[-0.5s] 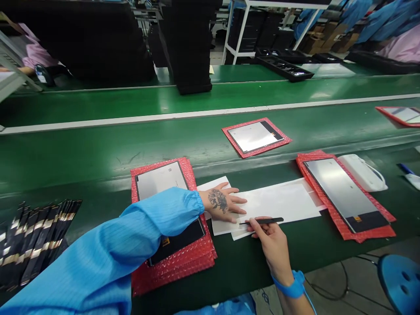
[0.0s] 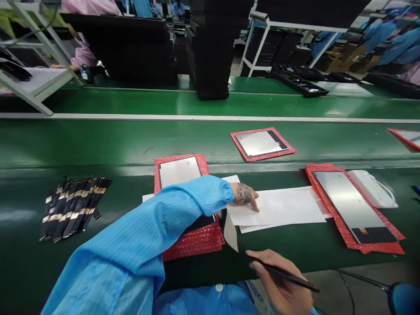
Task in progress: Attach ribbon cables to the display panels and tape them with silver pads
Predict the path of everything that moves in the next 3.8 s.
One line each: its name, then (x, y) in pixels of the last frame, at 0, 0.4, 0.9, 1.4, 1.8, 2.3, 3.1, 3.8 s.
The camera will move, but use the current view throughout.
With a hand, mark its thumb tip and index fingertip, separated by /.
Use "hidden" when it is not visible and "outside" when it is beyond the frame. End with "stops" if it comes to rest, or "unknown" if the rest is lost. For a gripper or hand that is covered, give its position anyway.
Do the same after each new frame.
black tweezers: (283, 274) (258, 241) (247, 231) (237, 214) stops
silver adhesive pad: (230, 233) (206, 241) (195, 233) (198, 217) stops
left hand: (248, 203)/(258, 214) (193, 194)/(190, 201) (183, 230)/(178, 235) (186, 222)/(180, 207) (185, 222)/(183, 209) (185, 223)/(184, 211) (186, 222)/(188, 216) (181, 225)/(179, 227)
right hand: (254, 258)/(261, 257) (239, 238)/(243, 237) (227, 228)/(234, 227) (223, 210)/(228, 213) stops

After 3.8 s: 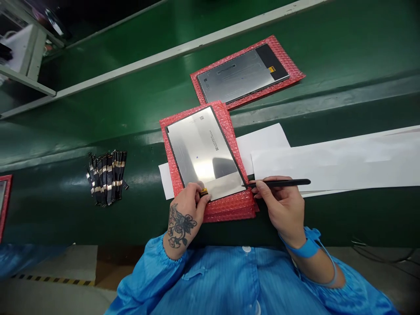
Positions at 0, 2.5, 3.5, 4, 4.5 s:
black tweezers: (280, 183) (217, 198) (207, 179) stops
silver adhesive pad: (224, 186) (209, 194) stops
black ribbon cable: hidden (120, 177) (201, 162) stops
left hand: (203, 193)/(201, 196) (119, 189)/(122, 196) (195, 203)/(201, 197) (195, 204)/(202, 198) (198, 206)/(204, 198)
right hand: (256, 180)/(261, 181) (193, 207)/(208, 201) (202, 179)/(204, 188) stops

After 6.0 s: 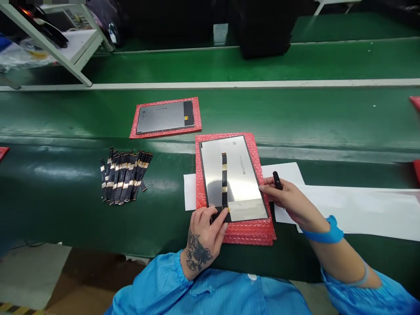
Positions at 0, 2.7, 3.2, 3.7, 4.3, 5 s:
black tweezers: (278, 182) outside (408, 236) (383, 210) (373, 207) outside
display panel on red bubble wrap: (232, 179) (203, 120) stops
silver adhesive pad: (247, 210) (180, 117) stops
silver adhesive pad: hidden (308, 201) (308, 201) (308, 201) (308, 201) (309, 230)
black ribbon cable: (224, 180) (203, 115) stops
white backing sheet: (364, 210) (216, 270) hidden hidden hidden hidden
left hand: (221, 221)/(226, 208) (161, 252)/(166, 225) unknown
right hand: (254, 184)/(261, 188) outside outside/(391, 231) (369, 207)/(363, 205) (360, 202)/(353, 204) (401, 238)/(398, 232)

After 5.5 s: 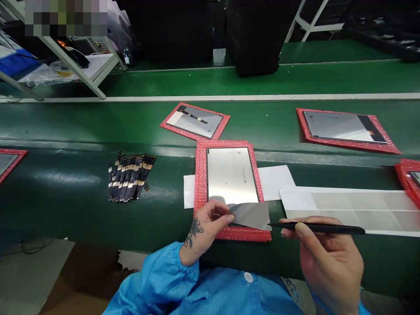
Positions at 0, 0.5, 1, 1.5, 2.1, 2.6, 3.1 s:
black tweezers: (320, 228) (309, 227) (303, 224) (301, 226) (300, 226) stops
left hand: (236, 216)/(229, 213) (231, 211)/(231, 214) (233, 214)/(229, 209) (230, 215)/(224, 201) (230, 215)/(224, 202) (228, 216)/(226, 205) (226, 215)/(226, 208)
right hand: (292, 219)/(300, 219) (289, 220)/(292, 220) (288, 218)/(288, 219) (284, 218)/(286, 221) (280, 218)/(287, 221) stops

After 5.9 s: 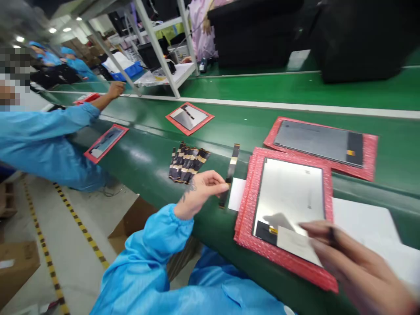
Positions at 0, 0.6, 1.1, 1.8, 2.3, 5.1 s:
black tweezers: (331, 236) (304, 218) (291, 230) (289, 232) (288, 232) hidden
display panel on red bubble wrap: (319, 144) (319, 144) (319, 144) (319, 144) (319, 144) (345, 280)
black ribbon cable: (230, 175) (301, 197) (289, 205) (286, 206) (285, 205) hidden
left hand: (228, 184)/(221, 185) (269, 230)/(274, 226) (264, 236)/(273, 235) (264, 236)/(274, 236) (269, 241)/(276, 236) (321, 143)/(295, 147)
right hand: (287, 240)/(291, 232) (284, 215)/(290, 227) (280, 225)/(280, 232) (279, 226)/(276, 232) (278, 227)/(277, 232) outside

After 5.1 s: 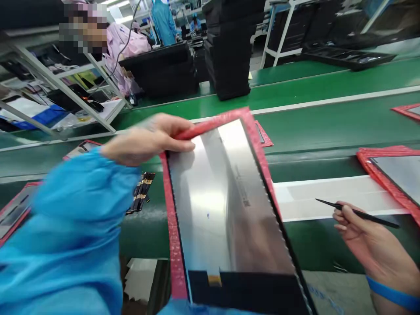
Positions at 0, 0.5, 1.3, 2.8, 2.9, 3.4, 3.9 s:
black tweezers: (358, 214) (359, 208) (331, 209) (279, 220) (280, 218) (269, 214) (267, 214)
display panel on red bubble wrap: (230, 219) (212, 195) (215, 188) stops
silver adhesive pad: (289, 210) (289, 210) (289, 210) (230, 225) (229, 221) (228, 214) (228, 216)
left hand: (192, 146)/(187, 151) (215, 158)/(215, 157) (281, 219)/(296, 200) (218, 222)/(215, 230) (215, 219)/(212, 224) (215, 217)/(209, 202) (216, 217)/(212, 207)
right hand: (331, 198)/(338, 205) (344, 201)/(344, 204) (316, 203)/(320, 209) (262, 220)/(271, 217) (260, 216)/(270, 214) (254, 209)/(261, 213) (254, 209)/(259, 214)

